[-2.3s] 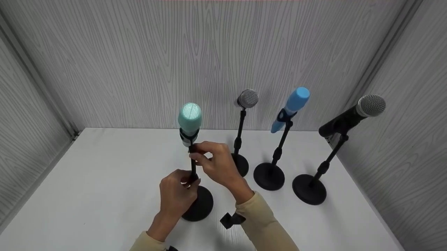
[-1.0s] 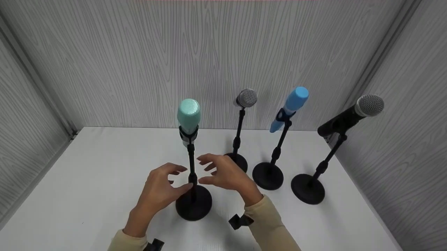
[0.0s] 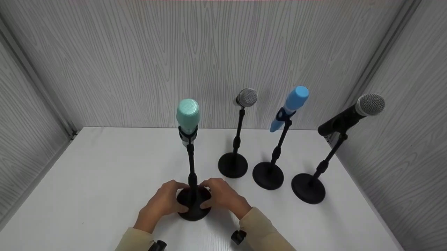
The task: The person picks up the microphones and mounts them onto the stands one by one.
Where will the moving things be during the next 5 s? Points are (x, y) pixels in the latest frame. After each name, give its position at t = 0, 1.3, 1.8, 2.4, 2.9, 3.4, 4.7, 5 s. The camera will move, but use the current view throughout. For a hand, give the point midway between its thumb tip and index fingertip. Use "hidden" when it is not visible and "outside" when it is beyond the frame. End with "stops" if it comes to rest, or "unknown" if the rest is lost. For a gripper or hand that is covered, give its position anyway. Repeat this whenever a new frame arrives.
black stand with mint-green microphone: (191, 160) (192, 159) (193, 155) (193, 152) (194, 152) (194, 152) (179, 138) (173, 136)
left hand: (186, 195) (186, 199) (188, 195) (189, 191) (188, 191) (188, 191) (174, 177) (169, 174)
right hand: (197, 193) (196, 200) (198, 196) (198, 191) (198, 192) (198, 191) (186, 179) (181, 178)

